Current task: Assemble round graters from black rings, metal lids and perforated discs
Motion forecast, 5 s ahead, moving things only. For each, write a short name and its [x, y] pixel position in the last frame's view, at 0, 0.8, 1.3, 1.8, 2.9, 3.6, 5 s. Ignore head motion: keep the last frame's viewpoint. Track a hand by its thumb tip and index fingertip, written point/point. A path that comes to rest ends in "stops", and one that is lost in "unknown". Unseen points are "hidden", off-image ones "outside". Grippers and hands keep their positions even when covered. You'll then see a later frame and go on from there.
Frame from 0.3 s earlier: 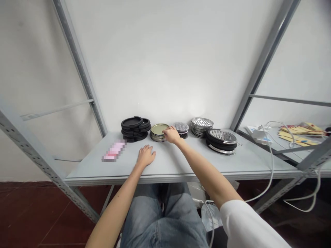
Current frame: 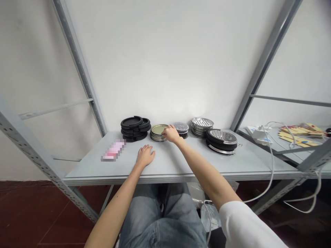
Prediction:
gold metal lid: [160, 129] [169, 146] [170, 148] stops
flat perforated metal disc: [181, 126] [181, 126] [181, 126] [181, 126] [181, 126] [179, 126] [182, 118]
left hand: [153, 151]/[152, 148] [151, 147]/[152, 144] [161, 155]/[160, 146] [162, 159]/[161, 150] [161, 158]/[160, 150] [161, 157]/[160, 153] [161, 157]/[160, 153]
right hand: [163, 134]/[162, 135] [176, 153]/[173, 154] [175, 155]/[173, 156] [171, 158]/[168, 158] [172, 135]/[170, 131] [185, 131]/[183, 129] [188, 122]/[187, 125]

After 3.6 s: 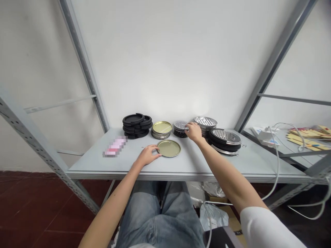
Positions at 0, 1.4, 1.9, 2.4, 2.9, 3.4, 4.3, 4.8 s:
gold metal lid: [169, 148] [169, 149] [170, 150] [170, 150] [169, 150] [169, 151] [168, 159] [169, 159]
flat perforated metal disc: [181, 125] [184, 116] [172, 147] [173, 147] [173, 148] [171, 149] [171, 156] [170, 158]
right hand: [186, 130]/[185, 127] [190, 121]/[188, 124] [179, 150]/[177, 153] [181, 148]/[178, 148] [187, 144]/[184, 142] [183, 147]/[183, 144] [177, 150]/[177, 151] [177, 152]/[176, 153]

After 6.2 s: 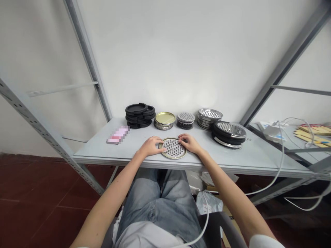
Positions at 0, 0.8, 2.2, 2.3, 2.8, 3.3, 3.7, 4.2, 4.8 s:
left hand: [166, 150]/[165, 143] [166, 148]/[165, 143] [164, 144]/[162, 142] [164, 144]/[162, 143] [165, 144]/[165, 137] [174, 147]/[173, 140] stops

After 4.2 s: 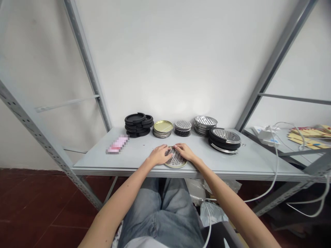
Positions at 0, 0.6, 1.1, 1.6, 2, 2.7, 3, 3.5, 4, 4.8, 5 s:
left hand: [172, 154]/[171, 149] [172, 156]/[171, 150] [170, 155]/[171, 151] [170, 155]/[171, 151] [171, 154]/[171, 151] [171, 154]/[171, 150] [172, 153]/[171, 151] [168, 147]/[168, 148] [175, 162]/[173, 147] [171, 153]/[168, 147] [174, 160]/[171, 149]
right hand: [174, 146]/[173, 151] [176, 147]/[173, 151] [176, 149]/[173, 152] [176, 148]/[173, 152] [176, 146]/[173, 151] [175, 148]/[173, 152] [176, 144]/[173, 151] [181, 141]/[176, 148] [177, 144]/[174, 149] [184, 141]/[181, 141] [189, 132]/[189, 127]

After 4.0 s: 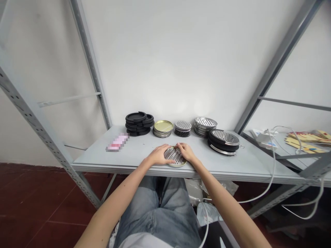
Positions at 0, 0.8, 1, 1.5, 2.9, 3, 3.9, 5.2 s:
gold metal lid: [175, 156] [175, 152] [175, 153] [174, 149] [172, 146] hidden hidden hidden
flat perforated metal disc: [175, 156] [175, 153] [175, 153] [174, 149] [172, 147] hidden hidden hidden
silver perforated grater lid: [206, 122] [206, 122] [206, 122] [204, 121] [180, 133] [177, 136] [173, 143] [169, 146]
left hand: [174, 161]/[172, 146] [171, 152]/[168, 147] [173, 159]/[170, 148] [170, 153]/[170, 143] [168, 150]/[164, 137] [170, 152]/[163, 137] [173, 154]/[159, 138] [170, 156]/[163, 141]
right hand: [177, 143]/[174, 148] [184, 140]/[180, 141] [188, 132]/[189, 127] [205, 128]/[204, 123] [196, 133]/[192, 132] [191, 134]/[188, 133] [182, 143]/[181, 138] [176, 147]/[177, 140]

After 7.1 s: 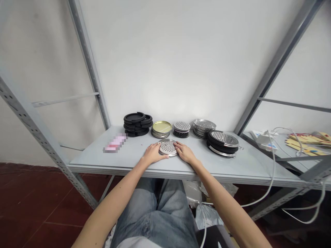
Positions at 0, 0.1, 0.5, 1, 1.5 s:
left hand: [168, 158]/[162, 145] [168, 157]/[162, 144] [166, 149]/[162, 146] [164, 151]/[166, 145] [161, 149]/[163, 144]

